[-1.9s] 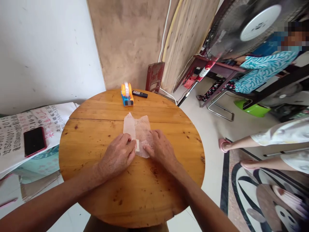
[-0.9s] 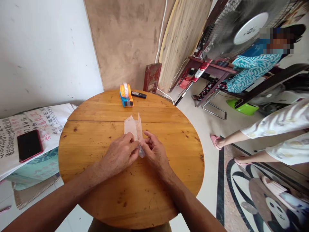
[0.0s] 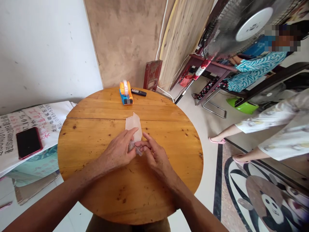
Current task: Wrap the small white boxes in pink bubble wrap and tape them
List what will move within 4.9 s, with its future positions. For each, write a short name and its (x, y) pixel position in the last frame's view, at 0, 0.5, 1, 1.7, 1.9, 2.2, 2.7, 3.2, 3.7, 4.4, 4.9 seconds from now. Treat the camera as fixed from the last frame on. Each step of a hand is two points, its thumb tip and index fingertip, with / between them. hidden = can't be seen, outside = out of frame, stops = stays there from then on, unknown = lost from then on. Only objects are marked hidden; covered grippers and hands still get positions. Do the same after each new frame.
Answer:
left hand: (132, 147)/(138, 131) (134, 141)/(130, 142) (133, 145)/(131, 145) (135, 145)/(139, 140) stops
right hand: (144, 148)/(140, 133) (139, 150)/(135, 131) (145, 139)/(138, 130) (143, 125)/(140, 123) (141, 117)/(140, 116) (134, 109)/(135, 113) (140, 122)/(135, 116) (142, 122)/(143, 124) (141, 120)/(139, 120) (147, 124)/(138, 119) (136, 122)/(144, 124)

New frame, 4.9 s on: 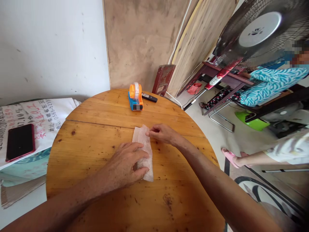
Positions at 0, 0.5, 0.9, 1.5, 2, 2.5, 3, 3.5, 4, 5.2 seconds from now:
pink bubble wrap sheet: (144, 151) (143, 151) (143, 152) (142, 150) (143, 155) (139, 172) (141, 178) (142, 156) (141, 154) (140, 150)
small white box with red logo: hidden hidden hidden hidden hidden hidden hidden (141, 164) (141, 158) (140, 153)
left hand: (144, 167)/(148, 159) (144, 167)/(149, 159) (144, 166)/(148, 161) (144, 165)/(147, 161) (139, 162)/(133, 158) (138, 165)/(140, 156) (138, 176)/(143, 159) (143, 152)/(139, 156) (141, 148)/(138, 146) (143, 147)/(139, 133)
right hand: (145, 134)/(153, 136) (140, 136)/(143, 134) (140, 131)/(140, 131) (140, 129)/(141, 130) (149, 143)/(151, 145) (148, 185)/(142, 186) (148, 189)/(141, 190) (150, 156)/(145, 135) (141, 165)/(149, 130) (145, 149)/(149, 130)

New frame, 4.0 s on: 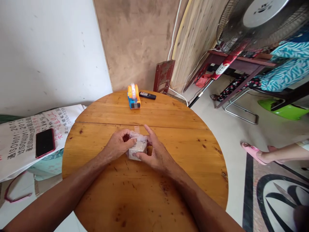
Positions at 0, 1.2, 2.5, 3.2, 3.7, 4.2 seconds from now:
left hand: (137, 140)/(135, 140) (139, 140)/(136, 128) (140, 144)/(142, 134) (138, 141)/(141, 138) stops
right hand: (138, 156)/(144, 124) (142, 141)/(145, 125) (144, 138)/(140, 132) (142, 144)/(135, 137) (143, 143)/(136, 138) (142, 144)/(136, 139)

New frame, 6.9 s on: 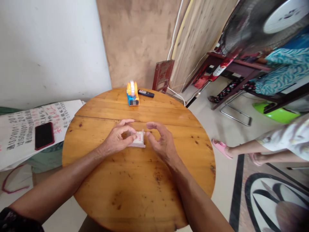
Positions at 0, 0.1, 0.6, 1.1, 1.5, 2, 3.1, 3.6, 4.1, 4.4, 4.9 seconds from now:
pink bubble wrap sheet: (138, 139) (136, 139) (136, 139) (135, 140) (135, 141) (135, 142) (139, 146) (138, 147) (135, 146) (140, 135) (139, 135)
small white box with red logo: (138, 138) (137, 138) (137, 137) (136, 140) (136, 140) (136, 142) (135, 154) (133, 157) (129, 157) (133, 146) (134, 146)
left hand: (134, 136)/(136, 134) (130, 135)/(133, 129) (130, 138)/(132, 119) (132, 141)/(138, 125) (127, 137)/(133, 124) (135, 142)/(140, 128) (138, 144)/(139, 134) (135, 140)/(138, 136) (132, 135)/(136, 128) (129, 128)/(132, 121) (133, 133)/(131, 120)
right hand: (150, 133)/(147, 126) (152, 132)/(149, 125) (139, 151)/(139, 123) (137, 149)/(136, 126) (139, 146)/(137, 139) (141, 135)/(139, 138) (156, 121)/(155, 125) (153, 127)/(154, 132) (147, 130)/(148, 137) (155, 122)/(156, 129) (152, 126)/(151, 124)

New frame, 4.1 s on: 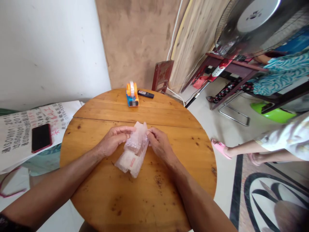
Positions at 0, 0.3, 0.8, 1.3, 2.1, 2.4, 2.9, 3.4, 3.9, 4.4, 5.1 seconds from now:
pink bubble wrap sheet: (135, 148) (140, 137) (139, 138) (135, 135) (136, 143) (135, 143) (136, 142) (136, 141) (133, 143) stops
small white box with red logo: (129, 160) (133, 149) (134, 148) (136, 145) (136, 145) (136, 145) (136, 145) (136, 145) (135, 144) (174, 135) (174, 135)
left hand: (132, 137)/(136, 130) (129, 131)/(132, 123) (133, 135)/(130, 121) (118, 129)/(118, 115) (121, 135)/(126, 133) (127, 141)/(136, 126) (127, 140)/(138, 132) (126, 141)/(138, 131) (124, 145)/(136, 126) (133, 152)/(138, 130) (132, 152)/(138, 133)
right hand: (147, 132)/(149, 139) (155, 124)/(156, 130) (152, 128)/(151, 126) (155, 126)/(154, 122) (156, 131)/(155, 124) (155, 132)/(154, 128) (145, 119)/(144, 117) (153, 122)/(151, 119) (137, 152)/(129, 134) (177, 141)/(174, 127) (141, 146)/(142, 132)

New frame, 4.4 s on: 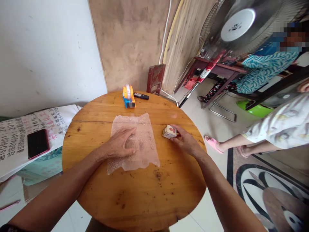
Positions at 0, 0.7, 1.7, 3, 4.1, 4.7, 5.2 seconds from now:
pink bubble wrap sheet: (133, 142) (133, 142) (131, 142) (128, 138) (132, 141) stops
small white box with red logo: (169, 132) (170, 132) (170, 132) (170, 132) (170, 132) (169, 132) (136, 136)
left hand: (133, 150)/(137, 129) (132, 151)/(137, 132) (129, 151)/(131, 129) (127, 151)/(131, 131) (130, 154)/(134, 134) (130, 154)/(133, 132) (131, 153)/(132, 127)
right hand: (172, 137)/(169, 125) (140, 144)/(140, 131) (142, 140)/(141, 130) (145, 137)/(141, 130) (147, 138)/(143, 133) (171, 136)/(171, 130) (137, 143)/(133, 131)

